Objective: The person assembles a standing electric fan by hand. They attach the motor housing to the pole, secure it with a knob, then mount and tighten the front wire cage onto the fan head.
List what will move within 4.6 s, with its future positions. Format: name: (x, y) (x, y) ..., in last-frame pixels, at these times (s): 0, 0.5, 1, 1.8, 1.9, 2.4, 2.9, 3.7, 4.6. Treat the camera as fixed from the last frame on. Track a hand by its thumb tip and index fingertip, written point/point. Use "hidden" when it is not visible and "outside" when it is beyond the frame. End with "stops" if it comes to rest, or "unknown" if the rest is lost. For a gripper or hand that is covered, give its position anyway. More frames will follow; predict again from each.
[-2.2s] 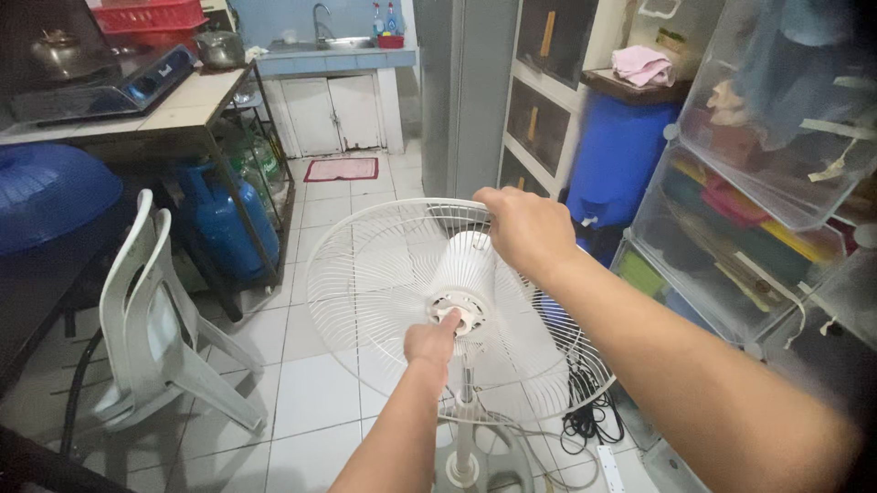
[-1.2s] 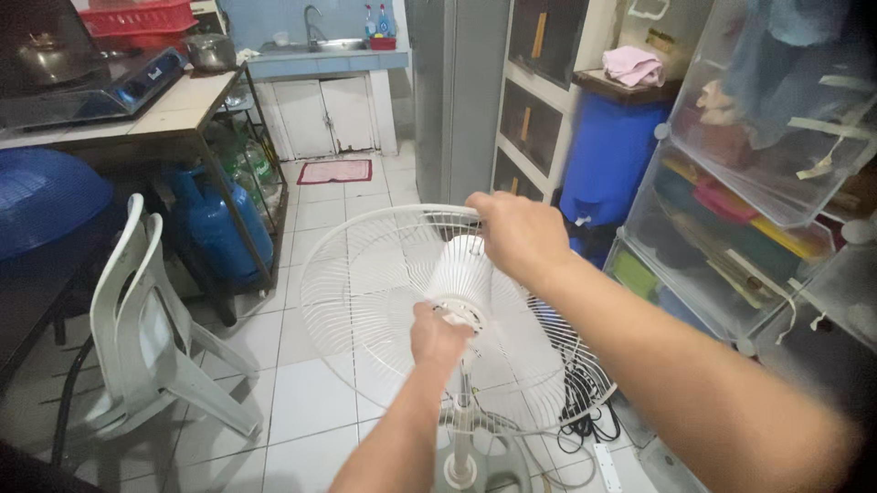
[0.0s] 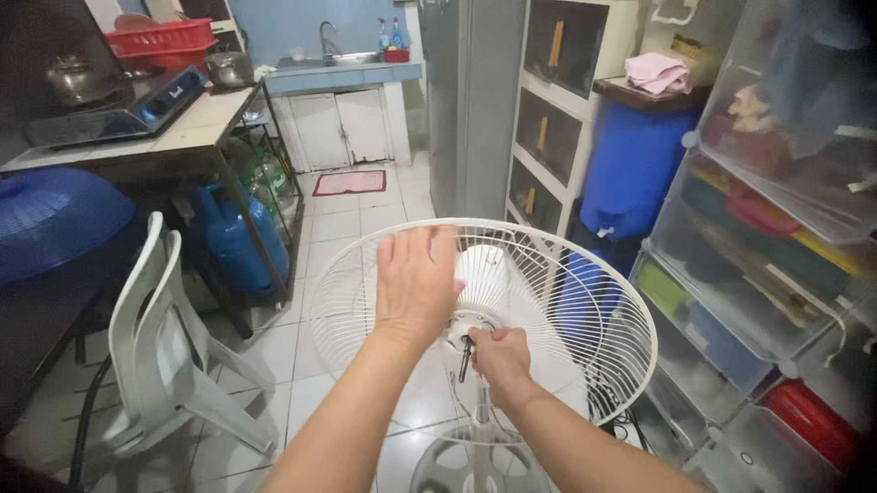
white wire fan cage: (481, 330) (481, 319) stops
white plastic locking nut: (469, 337) (483, 329) (487, 327) (491, 330) (487, 327) (492, 328) (495, 328) (484, 327) (487, 324)
left hand: (458, 287)/(450, 242) (473, 214)/(487, 201) (485, 216)/(491, 214) (446, 210)/(456, 208) (452, 210)/(462, 208) (464, 215)/(474, 204) (467, 214)/(478, 204) stops
right hand: (471, 330)/(489, 338) (488, 323)/(487, 335) (502, 324)/(495, 329) (485, 318)/(503, 330) (483, 316)/(504, 328) (508, 322)/(496, 338) (511, 328)/(518, 346) (483, 323)/(504, 321) (483, 331)/(507, 335)

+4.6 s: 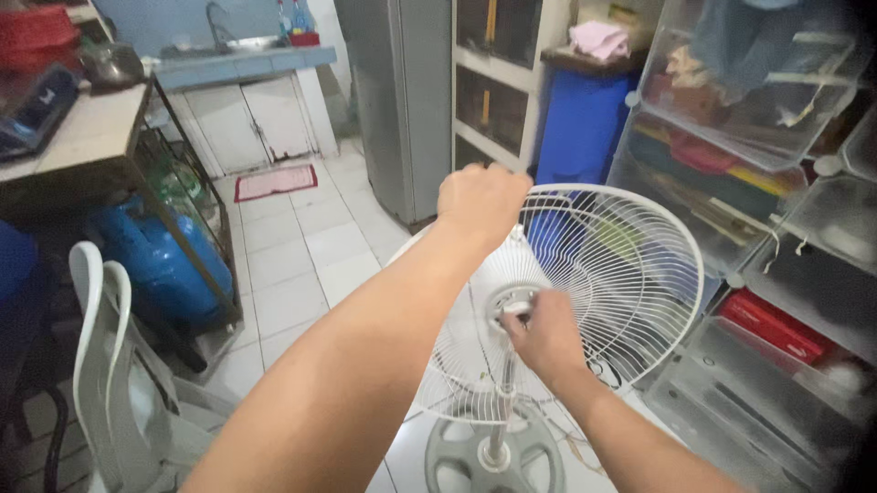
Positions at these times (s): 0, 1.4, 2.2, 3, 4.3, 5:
right hand: (516, 319)/(538, 317) (523, 313)/(538, 321) (533, 332)/(541, 332) (535, 327)/(541, 333) (533, 324)/(543, 327) (527, 340)/(543, 341)

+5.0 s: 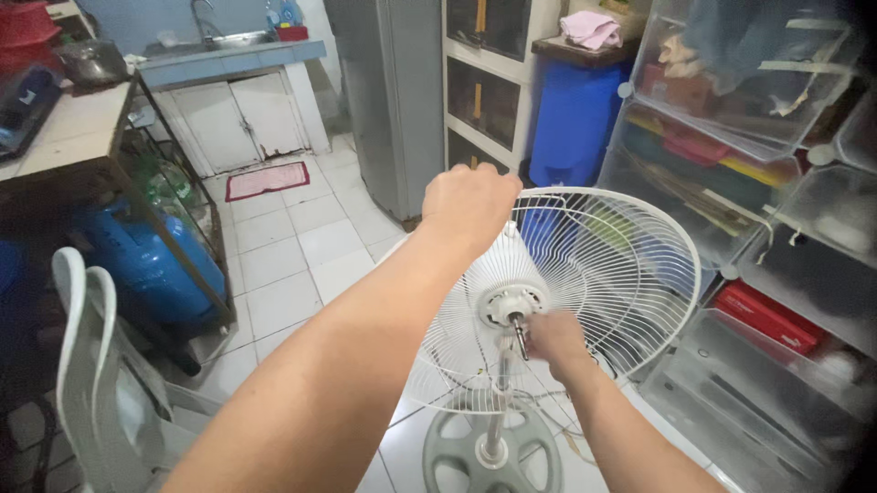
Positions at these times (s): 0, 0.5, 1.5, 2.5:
right hand: (518, 338)/(534, 338) (532, 306)/(526, 319) (524, 308)/(520, 325) (533, 301)/(511, 319)

